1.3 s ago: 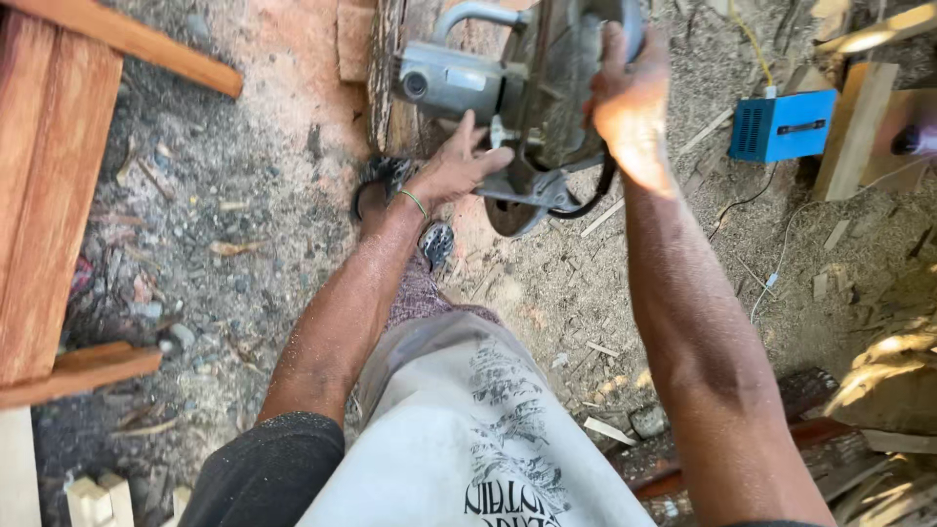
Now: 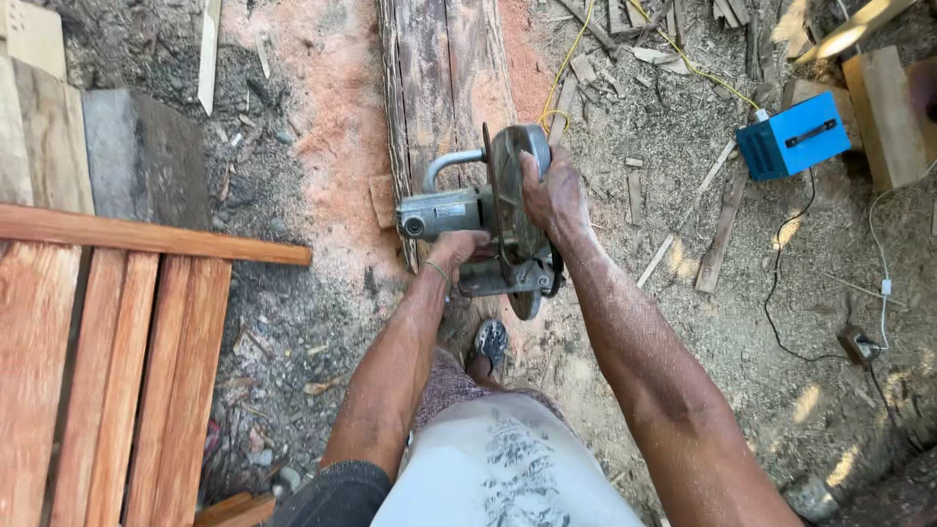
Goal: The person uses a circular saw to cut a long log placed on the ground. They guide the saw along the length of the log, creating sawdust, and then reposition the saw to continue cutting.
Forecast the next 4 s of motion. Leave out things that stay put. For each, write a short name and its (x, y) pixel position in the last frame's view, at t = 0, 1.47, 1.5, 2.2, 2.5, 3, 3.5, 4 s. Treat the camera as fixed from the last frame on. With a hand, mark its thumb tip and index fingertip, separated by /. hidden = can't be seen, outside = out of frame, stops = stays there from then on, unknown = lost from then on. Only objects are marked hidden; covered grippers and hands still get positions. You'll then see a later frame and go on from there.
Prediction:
gray circular saw: (498, 217) (502, 214) (498, 217) (494, 196) (495, 182) (498, 168) (484, 168) (487, 191)
left hand: (487, 241)/(480, 244) (402, 333)/(432, 334) (406, 321)/(436, 319) (476, 223)/(476, 207) (487, 219)/(486, 221) (490, 189)/(487, 195) (431, 176)/(454, 184) (484, 206)/(477, 217)
right hand: (526, 163)/(540, 162) (528, 170)/(548, 158) (530, 168)/(550, 158) (525, 130)/(532, 143) (534, 117)/(541, 131) (529, 96)/(541, 109) (523, 109)/(533, 120) (518, 134)/(539, 136)

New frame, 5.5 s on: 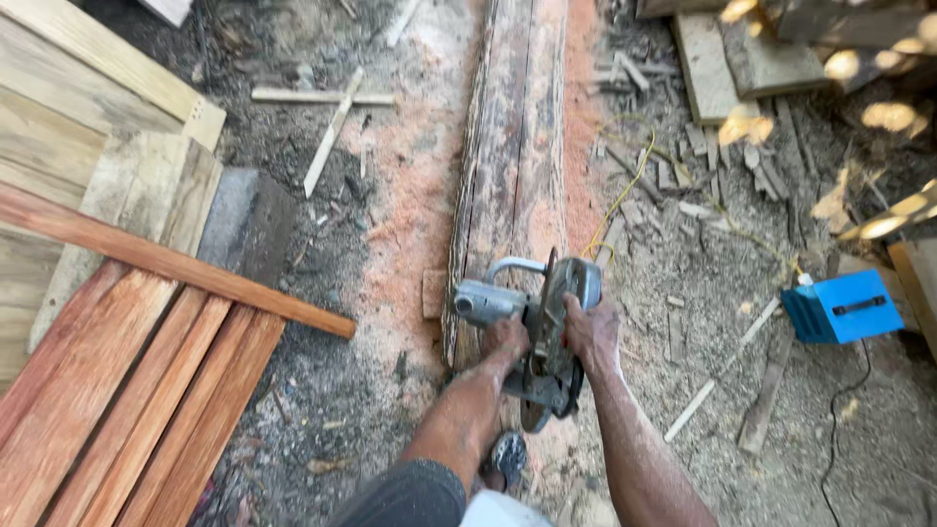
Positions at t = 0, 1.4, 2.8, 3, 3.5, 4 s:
left hand: (514, 314)/(505, 333) (505, 319)/(495, 334) outside/(390, 517) outside outside outside
right hand: (567, 296)/(578, 305) (565, 295)/(583, 298) (576, 276)/(578, 292) (576, 277)/(579, 289) (584, 281)/(594, 290) (576, 280)/(595, 293)

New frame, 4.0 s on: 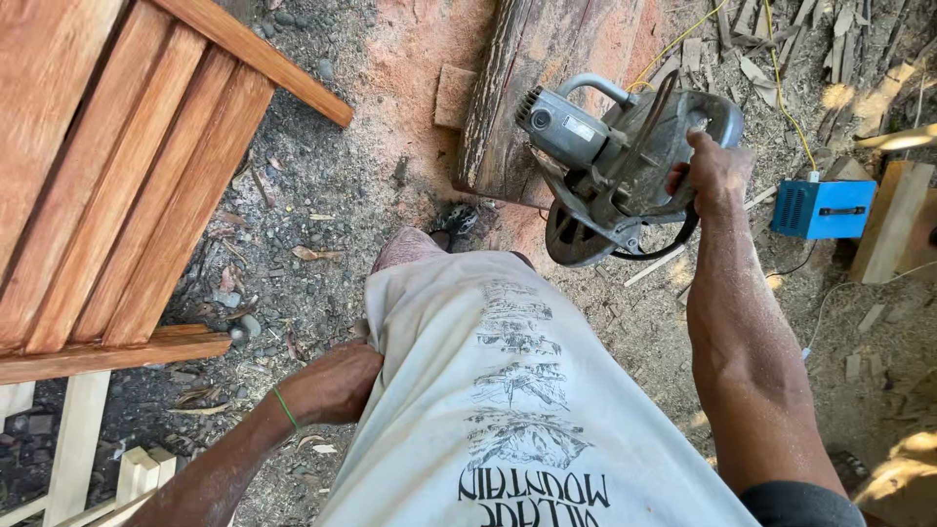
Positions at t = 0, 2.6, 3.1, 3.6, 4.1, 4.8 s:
gray circular saw: (627, 161) hidden (615, 200) (616, 207) (609, 200) (518, 259)
left hand: (376, 396)/(381, 387) outside outside (597, 416)/(581, 399) (579, 155)/(584, 128) (515, 217)/(510, 203)

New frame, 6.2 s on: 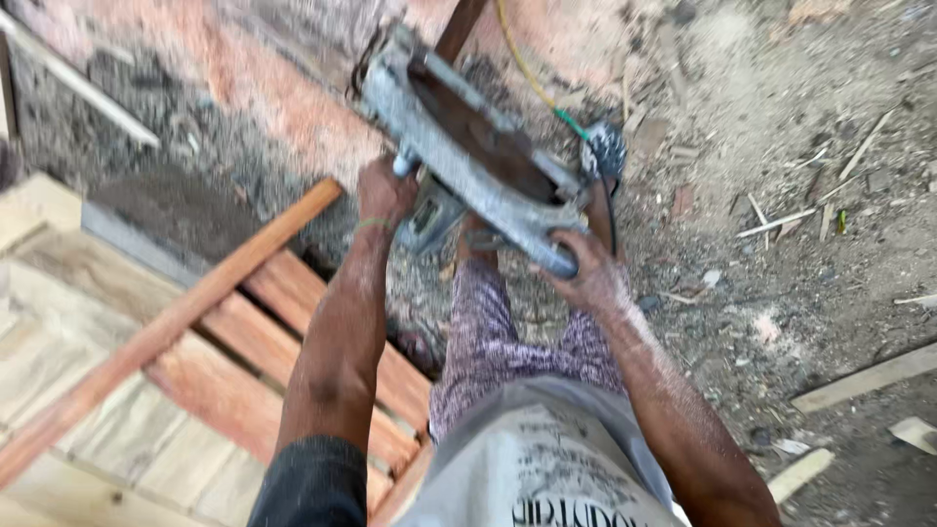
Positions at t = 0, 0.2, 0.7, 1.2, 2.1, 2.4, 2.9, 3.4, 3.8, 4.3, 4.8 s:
gray circular saw: (463, 154) (458, 155) (460, 168) (476, 168) (444, 152) (434, 145) (425, 131) (405, 139) (421, 132) (409, 128) (404, 127)
left hand: (411, 175)/(403, 172) (409, 176)/(404, 174) (417, 187)/(411, 184) (426, 181)/(420, 175) (392, 168)/(387, 162) (383, 162)/(376, 156) (371, 154)/(364, 150) (355, 136)/(350, 136) (412, 151)/(374, 149) (419, 132)/(369, 145) (411, 124)/(364, 136)
right hand: (540, 273)/(556, 242) (536, 276)/(554, 247) (550, 277)/(565, 251) (567, 251)/(573, 236) (529, 252)/(546, 232) (524, 246)/(537, 216) (507, 239)/(518, 221) (499, 236)/(508, 210) (495, 233)/(501, 201) (500, 229)/(501, 200) (491, 221)/(493, 187)

